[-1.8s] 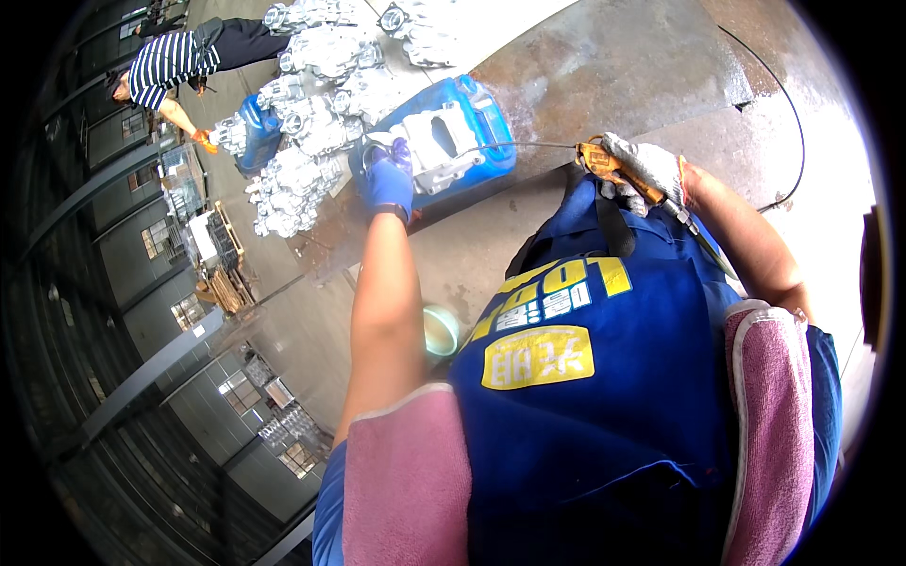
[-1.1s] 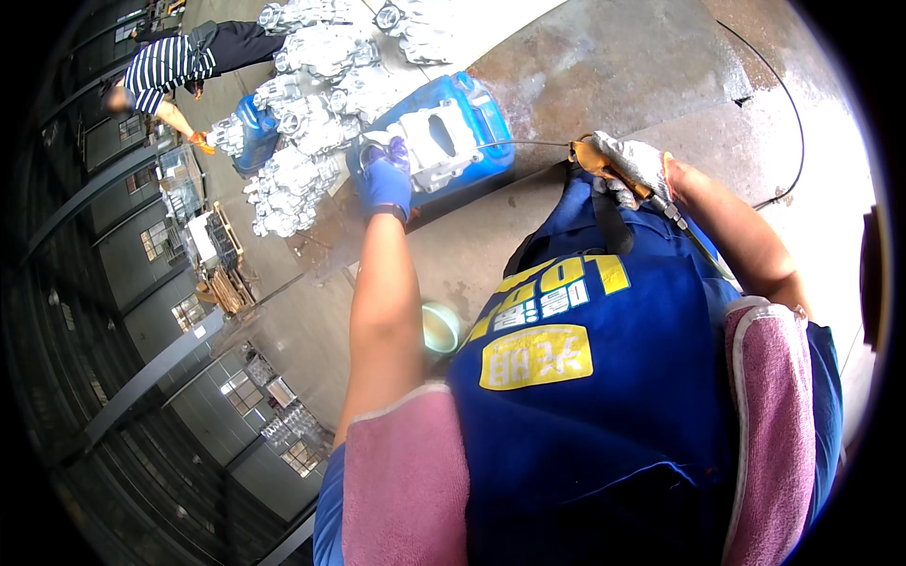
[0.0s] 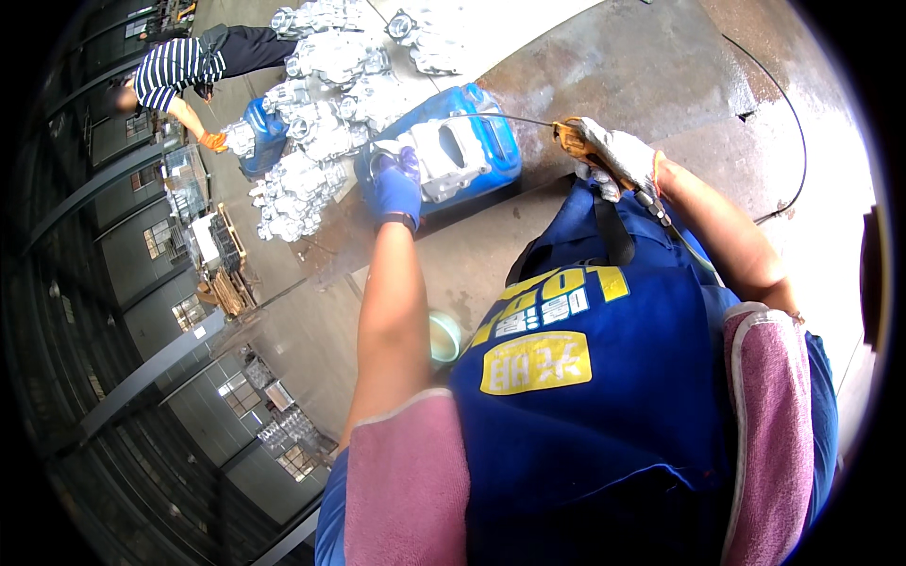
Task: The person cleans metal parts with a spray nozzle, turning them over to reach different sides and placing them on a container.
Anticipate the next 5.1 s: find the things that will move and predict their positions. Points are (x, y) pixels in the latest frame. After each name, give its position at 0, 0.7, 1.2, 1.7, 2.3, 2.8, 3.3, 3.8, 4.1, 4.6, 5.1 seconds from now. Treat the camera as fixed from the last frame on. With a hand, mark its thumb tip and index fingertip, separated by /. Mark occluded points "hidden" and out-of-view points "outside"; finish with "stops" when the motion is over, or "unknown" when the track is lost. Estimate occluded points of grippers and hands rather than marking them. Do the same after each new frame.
orange air spray gun with long nozzle: (585, 144) (608, 147) (593, 169) (586, 166) (602, 179) (593, 176) (583, 172) (589, 158) (580, 162) stops
left hand: (408, 150)/(394, 158) (417, 164)/(401, 157) (417, 185)/(399, 165) (418, 185)/(398, 164) (417, 186)/(399, 162) (417, 188)/(398, 163) (418, 187)/(399, 161) (425, 192)/(410, 168) stops
right hand: (582, 120)/(585, 165) (614, 132)/(605, 166) (596, 149)/(587, 182) (589, 144)/(580, 180) (609, 156)/(604, 193) (597, 155)/(597, 199) (591, 149)/(587, 187) (590, 137)/(581, 173) (583, 139)/(572, 171) stops

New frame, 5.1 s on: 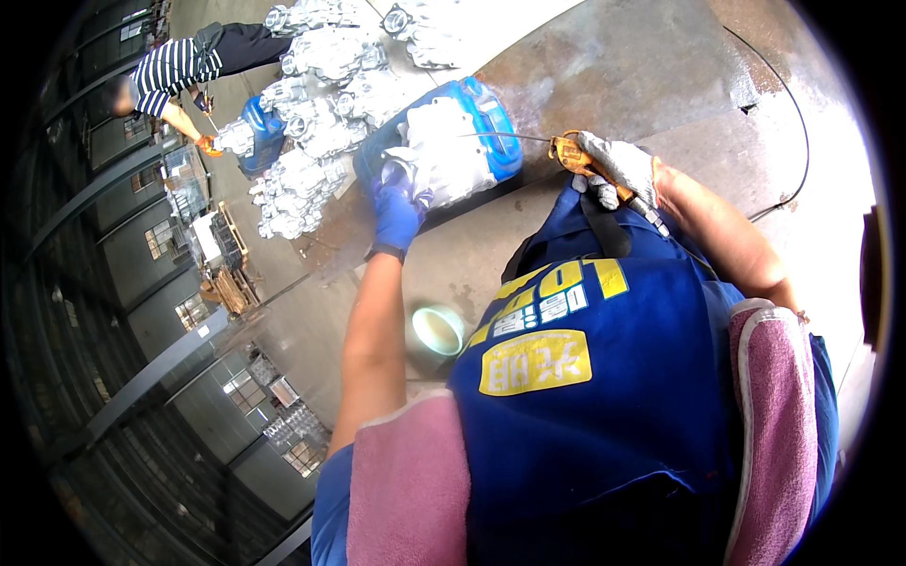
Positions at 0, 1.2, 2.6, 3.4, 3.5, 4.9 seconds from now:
orange air spray gun with long nozzle: (578, 157) (595, 142) (594, 165) (487, 92) (448, 117) (419, 141)
silver cast metal housing: (442, 153) (435, 153) (374, 166) (383, 177) stops
left hand: (426, 192)/(412, 166) (424, 190)/(411, 167) (357, 177)/(355, 169) (523, 136)/(516, 134) (563, 145)/(563, 134) (586, 180)/(590, 148)
right hand: (585, 134)/(573, 165) (596, 125)/(603, 170) (599, 167)/(606, 190) (513, 131)/(534, 100) (453, 158)/(471, 113) (422, 192)/(443, 132)

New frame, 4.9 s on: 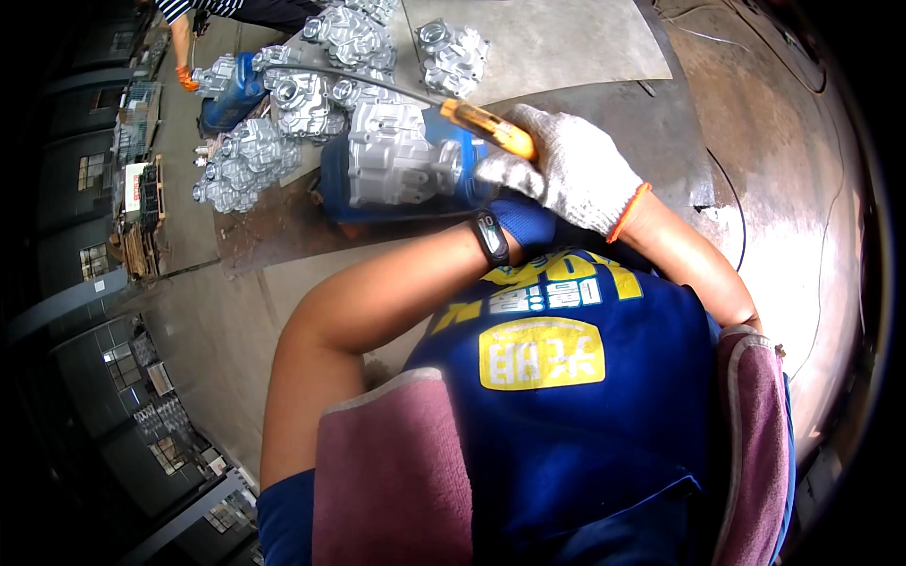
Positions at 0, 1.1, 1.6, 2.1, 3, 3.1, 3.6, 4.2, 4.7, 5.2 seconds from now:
orange air spray gun with long nozzle: (488, 129) (546, 124) (581, 124) (570, 121) (590, 141) (608, 144) (609, 155) (585, 146) (609, 152) (593, 144)
silver cast metal housing: (401, 157) (405, 155) (393, 151) stops
left hand: (591, 221)/(593, 198) (366, 146)/(373, 157) (348, 163)/(355, 169) (339, 159)/(346, 169) (338, 164)/(346, 173) (340, 159)/(344, 170) (343, 158)/(347, 166) (343, 159)/(351, 169) stops
right hand: (481, 172)/(503, 133) (534, 94)/(542, 140) (564, 124)/(563, 127) (561, 93)/(557, 128) (582, 114)/(572, 145) (599, 117)/(594, 153) (606, 120)/(597, 160) (582, 114)/(573, 150) (600, 130)/(612, 172) (590, 118)/(582, 145)

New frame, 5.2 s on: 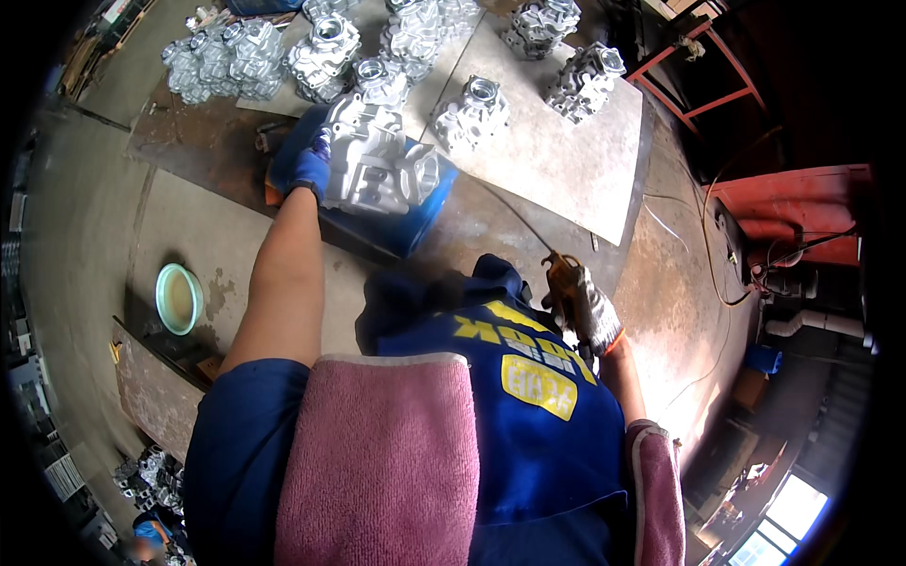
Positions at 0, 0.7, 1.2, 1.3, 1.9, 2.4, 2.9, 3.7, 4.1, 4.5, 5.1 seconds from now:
orange air spray gun with long nozzle: (566, 282) (554, 267) (547, 287) (550, 287) (565, 293) (565, 280) (567, 285) (551, 277) (554, 283) (533, 291) (535, 287)
silver cast metal housing: (377, 158) (372, 158) (375, 159) (376, 159) (378, 158) (383, 157) (408, 175) (386, 143) (395, 138) (398, 143) (410, 142)
left hand: (325, 132)/(322, 149) (319, 132)/(321, 144) (322, 133)/(319, 145) (324, 133)/(321, 145) (327, 133)/(322, 146) (335, 133)/(333, 143) (372, 147)/(371, 151) (383, 153)/(380, 155) (382, 153)/(373, 148) (386, 152)/(381, 141) (398, 146)/(389, 139)
right hand: (583, 268)/(553, 274) (547, 258)/(535, 255) (539, 292)/(534, 277) (547, 285)/(535, 278) (583, 278)/(551, 295) (572, 267)/(543, 277) (586, 273)/(555, 276) (564, 271)/(537, 259) (571, 275)/(542, 289) (549, 282)/(525, 298) (545, 284)/(524, 288)

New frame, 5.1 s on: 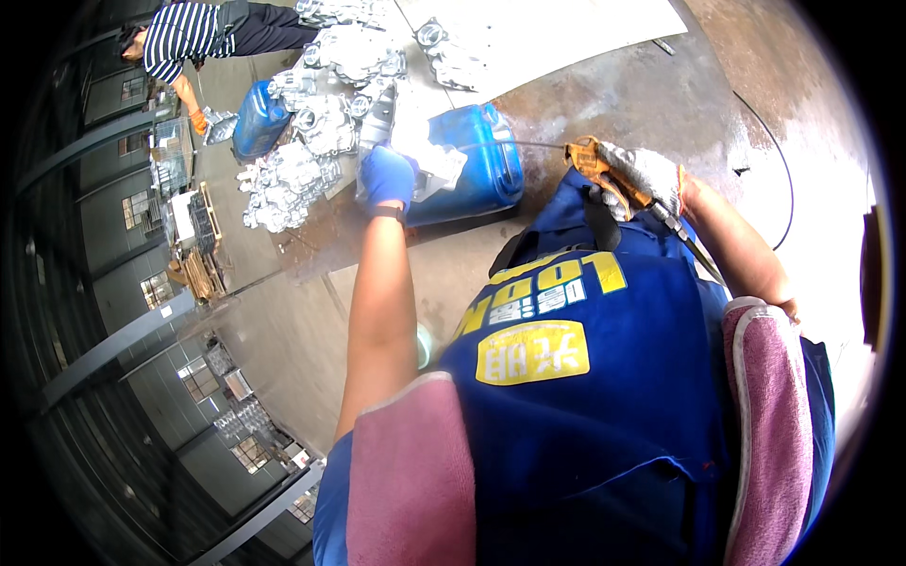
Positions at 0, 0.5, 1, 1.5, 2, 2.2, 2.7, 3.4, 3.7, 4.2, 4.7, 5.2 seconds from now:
orange air spray gun with long nozzle: (595, 163) (595, 164) (583, 164) (609, 155) (591, 172) (584, 172) (590, 187) (572, 200) (542, 185) (631, 199) (629, 150) (426, 165)
silver cast metal housing: (409, 139) (411, 137) (410, 134) (409, 137) (483, 141) (484, 142) (468, 139) (466, 139) (472, 139) (473, 140) (398, 158) (393, 167)
left hand: (403, 152)/(396, 151) (403, 149)/(395, 149) (403, 147)/(395, 147) (416, 140)/(406, 145) (493, 195)/(493, 192) (496, 194)/(497, 192) (465, 195)/(474, 186) (466, 199)/(475, 189) (471, 192)/(475, 189) (477, 196)/(483, 189) (447, 202)/(423, 162) (441, 189)/(427, 177)
right hand: (601, 152)/(586, 172) (603, 142)/(587, 170) (586, 155)/(577, 177) (620, 145)/(605, 166) (599, 152)/(581, 177) (586, 151)/(574, 183) (599, 188)/(603, 217) (581, 200)/(595, 219) (549, 193)/(567, 202) (634, 207)/(653, 213) (625, 159)/(657, 172) (426, 166)/(457, 153)

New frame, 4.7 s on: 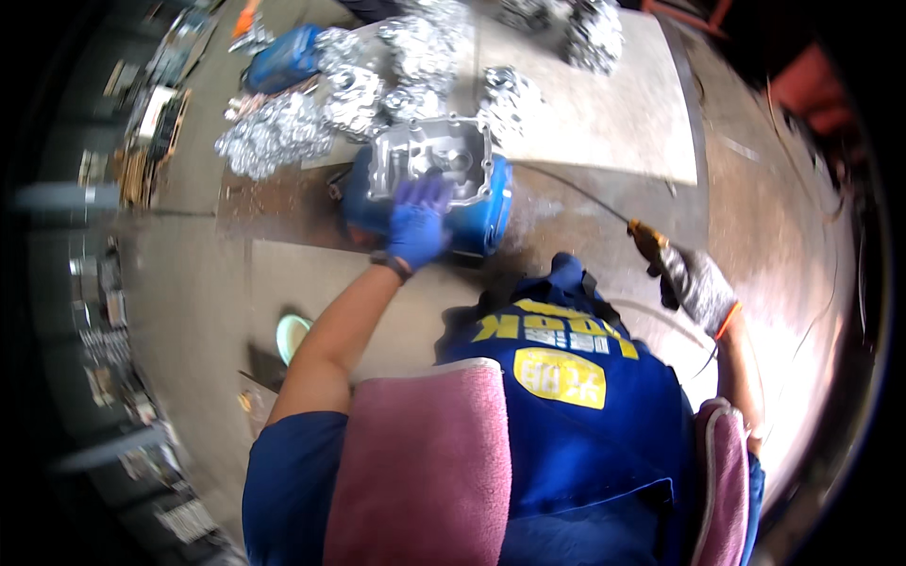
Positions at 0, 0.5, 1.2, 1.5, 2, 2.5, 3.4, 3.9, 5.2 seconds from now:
orange air spray gun with long nozzle: (653, 245) (478, 180) (536, 147) (523, 198) (584, 210) (552, 249) (439, 469) (421, 497) (534, 411)
silver cast metal housing: (430, 163) (414, 169) (418, 171) (432, 196) (387, 217) (421, 397) outside outside hidden
left hand: (448, 225)/(451, 179) (446, 211)/(439, 194) (387, 151)/(402, 141) (367, 185)/(370, 179) (374, 209)/(364, 203) (421, 395)/(409, 394) outside outside (389, 525)/(383, 523)
right hand: (658, 248)/(658, 270) (484, 180)/(509, 185) (524, 112)/(519, 128) (520, 175)/(522, 186) (568, 203)/(571, 203) (533, 251)/(537, 253) (419, 482)/(440, 461) (405, 504)/(424, 488) (522, 401)/(518, 406)

